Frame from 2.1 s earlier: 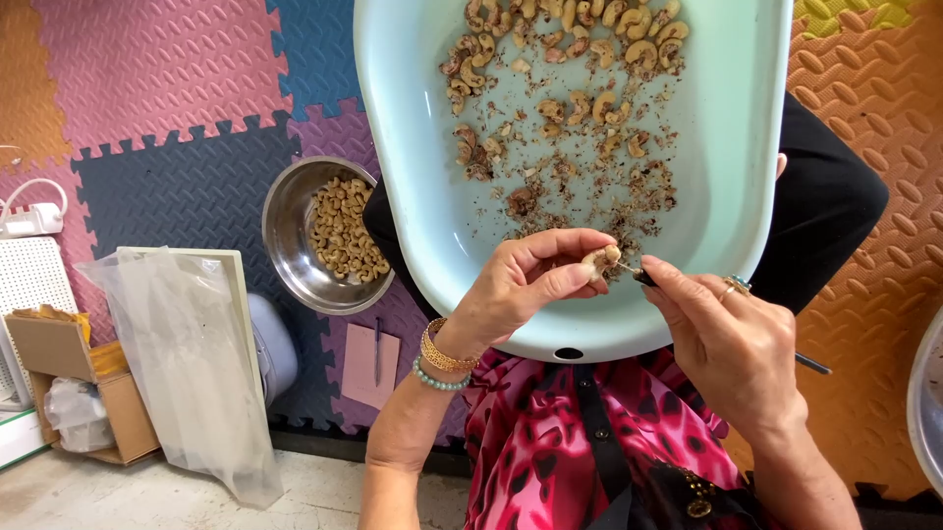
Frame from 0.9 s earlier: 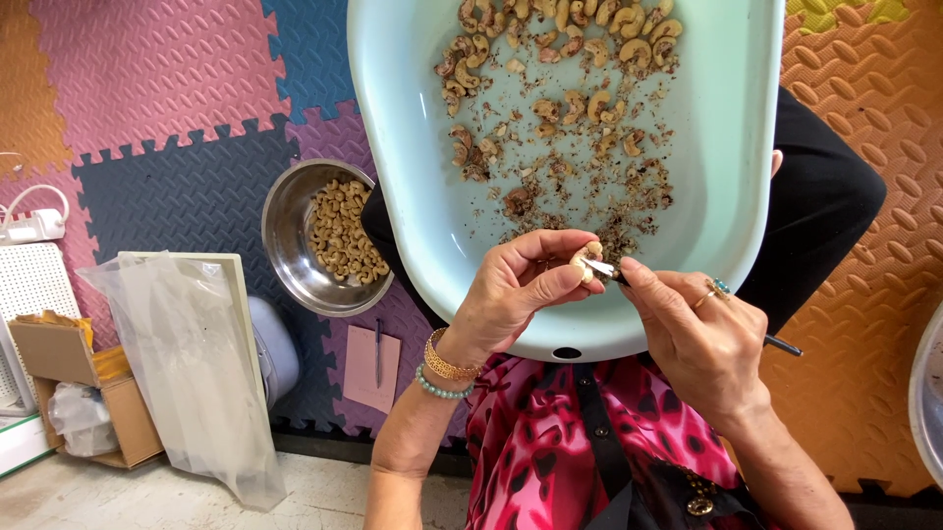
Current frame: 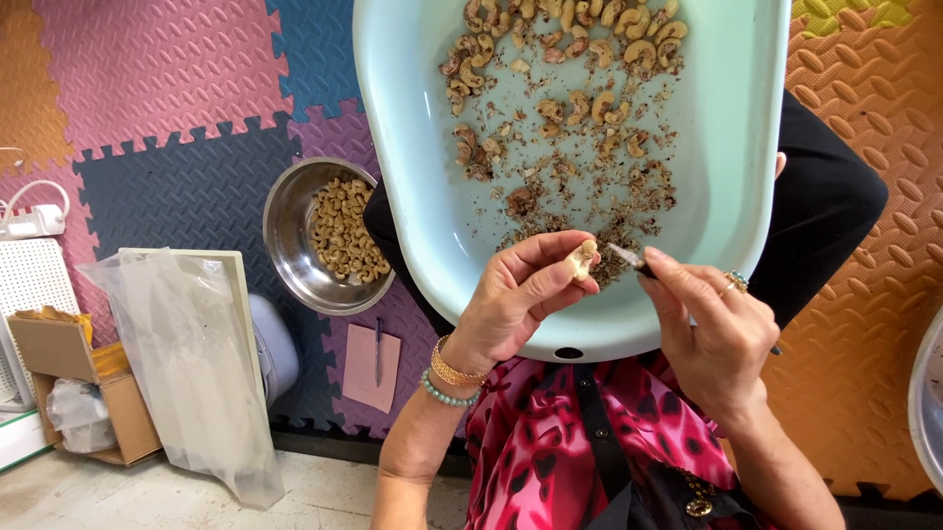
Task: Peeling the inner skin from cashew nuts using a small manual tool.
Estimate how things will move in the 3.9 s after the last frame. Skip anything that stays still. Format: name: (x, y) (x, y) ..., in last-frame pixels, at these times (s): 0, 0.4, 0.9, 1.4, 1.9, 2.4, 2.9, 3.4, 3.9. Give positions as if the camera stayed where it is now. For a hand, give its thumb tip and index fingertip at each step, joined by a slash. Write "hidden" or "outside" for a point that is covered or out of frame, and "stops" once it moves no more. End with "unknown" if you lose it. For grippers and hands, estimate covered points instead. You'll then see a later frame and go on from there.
small black-handled peeling knife: (644, 268) (625, 282) (619, 277) (618, 276) (633, 274) (629, 274) (631, 275) (621, 281) (620, 280)
left hand: (568, 264)/(583, 239) (566, 274)/(582, 239) (563, 269)/(582, 241) (564, 269)/(583, 243) (568, 270)/(584, 240) (571, 274)/(585, 239) (571, 278)/(587, 241) (568, 274)/(581, 234) (582, 282)/(578, 236)
right hand: (656, 274)/(646, 258) (635, 288)/(633, 268) (635, 272)/(621, 263) (635, 273)/(621, 262) (646, 275)/(637, 262) (644, 279)/(632, 264) (637, 288)/(638, 263) (632, 284)/(633, 270) (635, 282)/(626, 270)

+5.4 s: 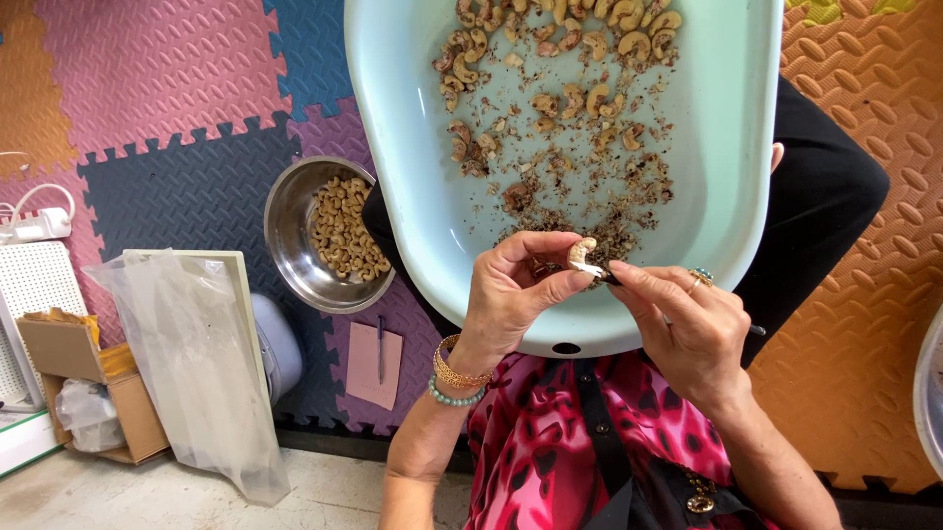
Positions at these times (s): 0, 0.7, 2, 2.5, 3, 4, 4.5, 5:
left hand: (592, 283)/(576, 238) (588, 281)/(573, 240) (592, 277)/(573, 242) (585, 273)/(571, 238) (587, 276)/(567, 240) (579, 278)/(559, 245) stops
right hand: (628, 281)/(618, 271) (634, 272)/(627, 260) (624, 274)/(617, 264) (629, 268)/(622, 256) (625, 276)/(621, 267) (618, 265)/(613, 261) (626, 267)/(618, 260) (624, 273)/(618, 267)

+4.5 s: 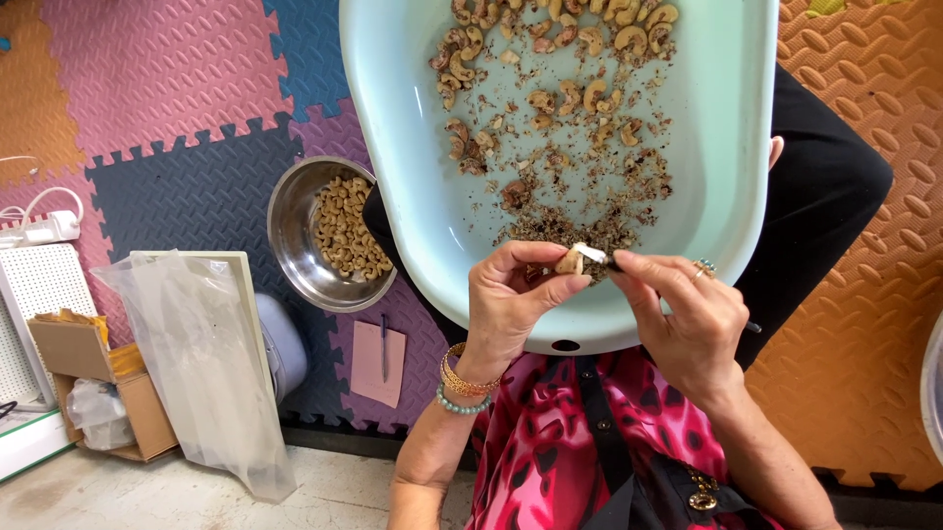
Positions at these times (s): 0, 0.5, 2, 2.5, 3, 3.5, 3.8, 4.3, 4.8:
left hand: (581, 282)/(560, 250) (579, 274)/(556, 247) (573, 276)/(553, 261) (580, 294)/(563, 275) (574, 280)/(562, 254) (574, 280)/(560, 259) (585, 288)/(574, 264) (571, 270)/(569, 247) (576, 270)/(568, 245)

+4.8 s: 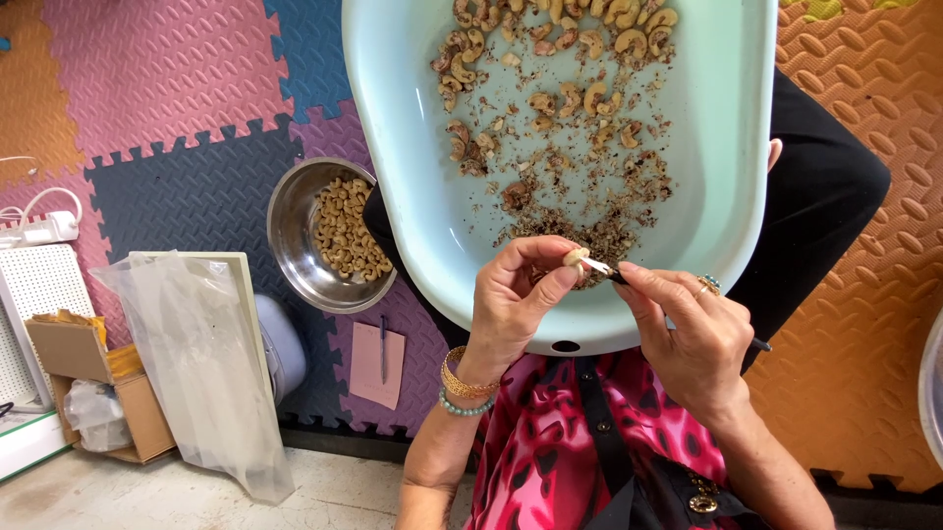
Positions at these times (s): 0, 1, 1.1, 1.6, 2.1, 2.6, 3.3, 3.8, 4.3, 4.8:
small black-handled peeling knife: (617, 277) (635, 265) (634, 266) (608, 274) (604, 275) (606, 274) (619, 262) (623, 274) (616, 276) (616, 281)
pale cashew nut: (575, 261) (560, 259) (559, 256) (576, 256) (577, 254) (580, 254) (593, 254) (579, 253) stops
left hand: (575, 273)/(567, 249) (545, 253)/(554, 241) (540, 250)/(550, 241) (554, 250)/(550, 249) (557, 250)/(551, 253) (560, 256)/(551, 256) (579, 261)/(588, 238) (572, 263)/(572, 238) stops

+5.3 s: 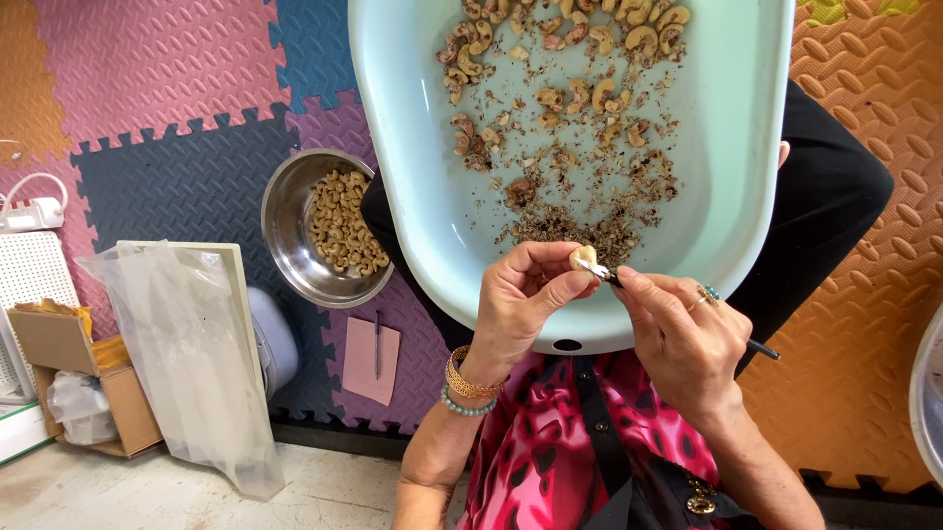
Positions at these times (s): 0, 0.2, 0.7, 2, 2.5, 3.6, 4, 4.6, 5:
small black-handled peeling knife: (616, 280) (615, 277) (658, 288) (579, 304) (647, 300) (926, 361) (814, 356) (707, 369) (629, 374)
pale cashew nut: (584, 259) (584, 259) (617, 271) hidden hidden hidden hidden hidden hidden
light blue plastic basin: (570, 130) (570, 130) (570, 130) (570, 130) (570, 130) (632, 212) (491, 361) stops
left hand: (586, 275)/(576, 246) (590, 278)/(579, 246) (621, 293)/(615, 261) (258, 177)/(266, 164) unknown
right hand: (631, 280)/(626, 277) (631, 277)/(626, 275) (627, 292)/(637, 260) (561, 315)/(554, 317) (636, 315)/(624, 303) (884, 344)/(911, 327) (773, 349)/(798, 326) (668, 351)/(692, 327) (581, 354)/(587, 332)

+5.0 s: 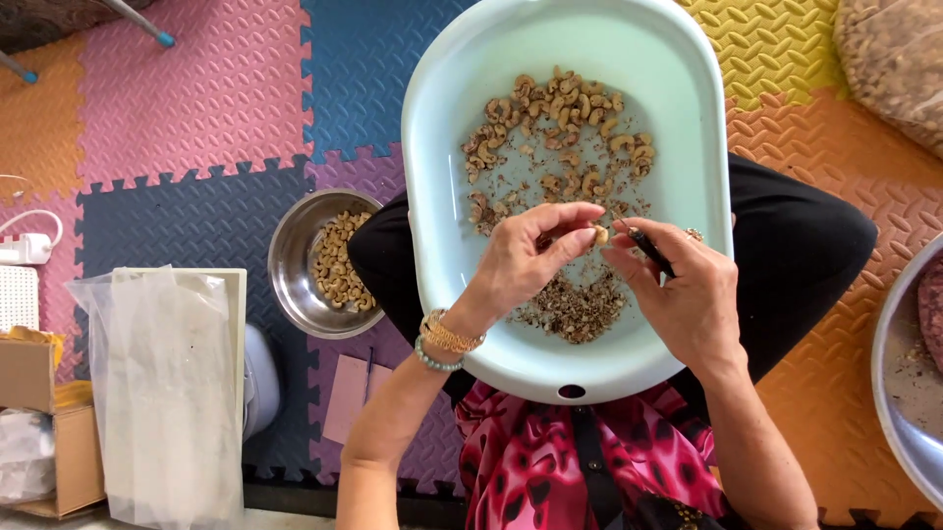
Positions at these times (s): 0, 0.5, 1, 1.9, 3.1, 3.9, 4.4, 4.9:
small black-handled peeling knife: (650, 250) (633, 265) (613, 270) (612, 276) (615, 268) stops
cashew nut with brown skin patches: (598, 234) (591, 267) (585, 286) (575, 258) (583, 231) (585, 237) (583, 239) (576, 236)
left hand: (590, 235)/(600, 212) (585, 284)/(590, 250) (585, 302)/(589, 264) (578, 284)/(577, 246) (581, 256)/(582, 216) (581, 260)/(581, 225) (578, 261)/(581, 227) (577, 258)/(576, 219)
right hand: (613, 244)/(618, 221) (602, 263)/(600, 253) (599, 280)/(596, 272) (617, 285)/(608, 261) (629, 276)/(612, 253) (625, 274)/(610, 255) (630, 266)/(613, 248) (618, 271)/(603, 252)

